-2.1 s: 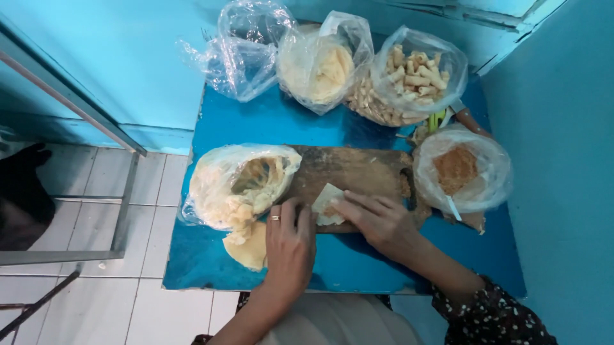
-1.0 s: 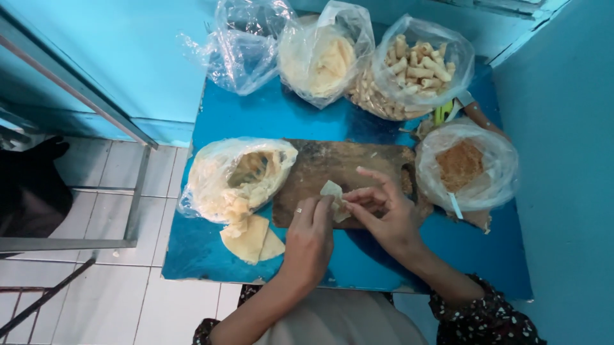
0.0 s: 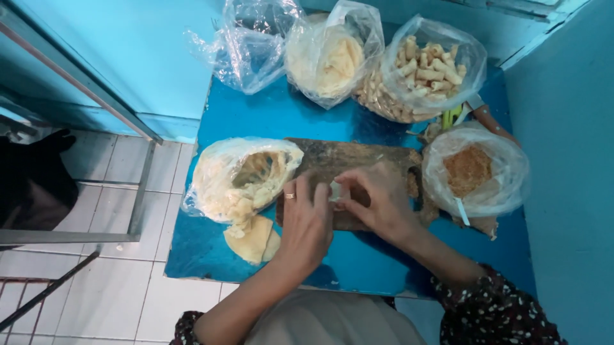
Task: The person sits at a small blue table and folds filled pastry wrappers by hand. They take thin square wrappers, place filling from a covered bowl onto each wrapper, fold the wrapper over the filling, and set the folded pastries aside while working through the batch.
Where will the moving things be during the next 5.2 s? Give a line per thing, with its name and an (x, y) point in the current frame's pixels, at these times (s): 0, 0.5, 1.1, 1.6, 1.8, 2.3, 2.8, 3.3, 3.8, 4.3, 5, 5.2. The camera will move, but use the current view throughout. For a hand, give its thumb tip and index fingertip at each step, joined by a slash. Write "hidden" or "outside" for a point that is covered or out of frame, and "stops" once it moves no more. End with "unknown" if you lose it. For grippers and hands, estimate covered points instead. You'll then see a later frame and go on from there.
filled pastry wrapper roll: (336, 193) (340, 219) (367, 219) (333, 214) (329, 218) (325, 222) (335, 204) (329, 226) (322, 249) (329, 229) hidden hidden
stack of pale yellow wrappers: (252, 241) (252, 241) (252, 241) (252, 241) (252, 241) (252, 241) (252, 241) (252, 241) (252, 241) (252, 241) (252, 241) (256, 275)
left hand: (329, 205)/(327, 190) (332, 234)/(336, 223) (363, 237)/(367, 220) (321, 235)/(330, 215) (315, 240)/(323, 220) (313, 245)/(319, 226) (327, 211)/(327, 202) (323, 242)/(327, 220) (284, 278)/(286, 255) (169, 308)/(156, 291) (230, 308)/(208, 290) (236, 299)/(224, 292)
right hand: (343, 200)/(344, 176) (350, 227)/(351, 213) (378, 235)/(378, 223) (344, 234)/(344, 215) (342, 233)/(345, 206) (331, 234)/(334, 223) (343, 213)/(344, 202) (341, 235)/(336, 215) (335, 252)/(319, 226) (345, 233)/(345, 194) (470, 149)/(487, 107) (526, 94)/(579, 15)

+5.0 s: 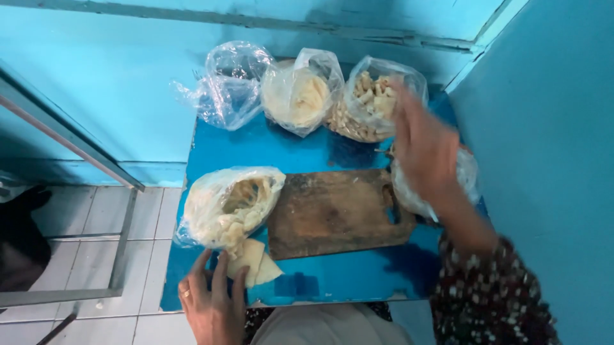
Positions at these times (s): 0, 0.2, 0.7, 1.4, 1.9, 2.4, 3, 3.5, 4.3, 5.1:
stack of pale yellow wrappers: (253, 264) (256, 263) (257, 264) (317, 214) (253, 247) (236, 257) stops
thin pastry wrapper: hidden hidden hidden hidden (286, 238) (318, 198) (312, 194) (309, 198) (309, 207) (303, 207)
left hand: (242, 270)/(223, 254) (246, 261)/(236, 255) (278, 253)/(243, 232) (312, 195)/(306, 179) (234, 235)/(227, 223) (285, 226)/(282, 207) (303, 204)/(310, 192) (311, 210)/(296, 190) (307, 214)/(292, 196) (305, 217)/(277, 195)
right hand: (394, 119)/(396, 89) (421, 82)/(433, 34) (341, 224)/(327, 202) (341, 195)/(327, 162) (299, 230)/(284, 202) (324, 201)/(320, 165) (322, 203)/(319, 189) (327, 205)/(319, 181) (323, 198)/(321, 178) (316, 217)/(316, 192)

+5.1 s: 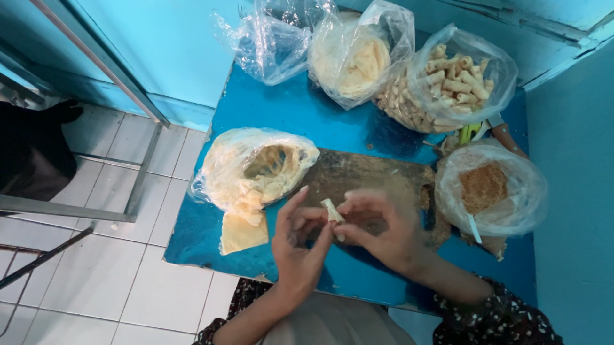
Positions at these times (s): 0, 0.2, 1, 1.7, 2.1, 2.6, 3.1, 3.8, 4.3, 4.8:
thin pastry wrapper: hidden hidden (362, 181) (343, 184) stops
thin pastry wrapper: hidden hidden hidden hidden hidden hidden (358, 197) (351, 207) (320, 215) (337, 216)
thin pastry wrapper: (332, 211) (339, 216) (308, 218) (301, 224) (322, 214) (330, 227) (311, 237) (269, 242) (271, 244) (265, 248)
left hand: (331, 225)/(303, 188) (332, 225)/(306, 189) (299, 230)/(273, 201) (286, 221)/(284, 211) (308, 218)/(312, 218) (314, 226)/(316, 226) (286, 235)/(289, 232) (249, 239)/(252, 239) (252, 238)/(255, 237) (246, 242)/(249, 242)
right hand: (346, 228)/(353, 196) (353, 209)/(359, 181) (383, 173)/(381, 159) (358, 177)/(367, 145) (338, 223)/(335, 202) (343, 221)/(341, 210) (370, 175)/(359, 161) (362, 203)/(361, 164) (358, 220)/(342, 202) (354, 213)/(351, 206)

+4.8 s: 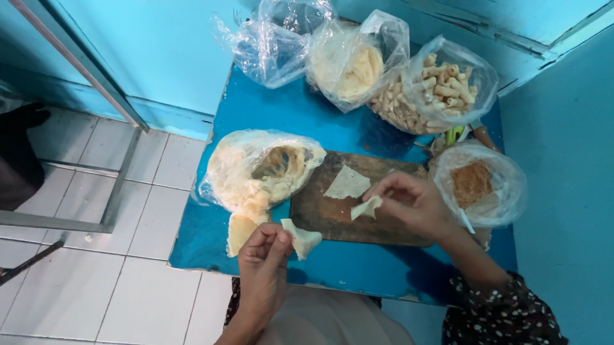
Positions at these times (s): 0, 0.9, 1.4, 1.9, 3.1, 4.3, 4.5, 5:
thin pastry wrapper: (366, 207) (339, 217) (355, 204) (370, 207) (370, 207) (361, 218) (359, 202) (368, 195)
thin pastry wrapper: (302, 240) (311, 238) (314, 237) (339, 241) (346, 231) (328, 267) (327, 269) (355, 243)
left hand: (284, 234)/(286, 235) (297, 231)/(302, 231) (302, 227)/(306, 227) (347, 245)/(339, 235) (362, 237)/(365, 216) (344, 270)/(349, 250) (338, 273)/(343, 253) (375, 255)/(388, 223)
right hand: (382, 203)/(379, 197) (356, 223)/(356, 199) (369, 209)/(370, 183) (373, 245)/(364, 207) (403, 233)/(394, 196) (379, 214)/(376, 189) (376, 206)/(376, 175) (396, 243)/(377, 208)

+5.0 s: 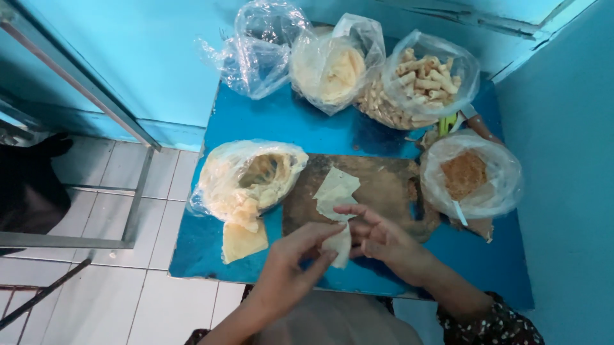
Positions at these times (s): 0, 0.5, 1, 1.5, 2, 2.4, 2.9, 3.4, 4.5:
thin pastry wrapper: (338, 244) (341, 213) (346, 214) (352, 222) stops
left hand: (331, 256)/(341, 224) (328, 220)/(334, 196) (329, 222)/(330, 200) (325, 228)/(328, 206) (308, 241)/(310, 218) (318, 244)/(320, 217) (323, 233)/(325, 209) (328, 223)/(334, 208) (318, 229)/(324, 210)
right hand: (356, 243)/(340, 209) (353, 213)/(352, 190) (351, 215)/(349, 190) (327, 179)/(295, 163) (273, 188)/(263, 193) (278, 195)/(280, 199) (357, 171)/(328, 167) (349, 188)/(335, 161) (351, 181)/(326, 181)

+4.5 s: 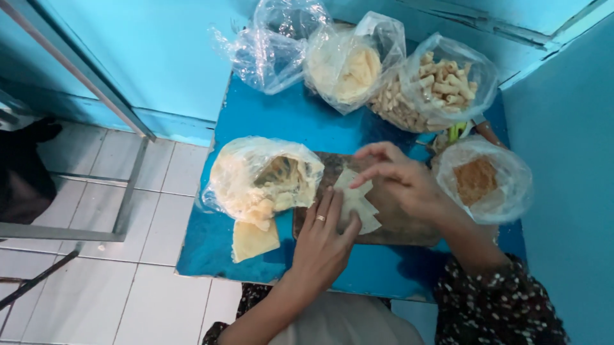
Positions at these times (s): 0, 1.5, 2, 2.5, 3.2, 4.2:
thin pastry wrapper: (367, 223) (367, 223) (367, 223) (367, 223) (367, 223) (345, 221)
left hand: (344, 231)/(351, 213) (342, 238)/(349, 216) (350, 227)/(359, 206) (356, 228)/(364, 206) (368, 235)/(379, 208) (334, 219)/(330, 208)
right hand: (381, 184)/(358, 184) (331, 209)/(318, 219) (379, 210)/(366, 195) (510, 159)/(521, 143) (482, 199)/(482, 172) (368, 229)/(359, 211)

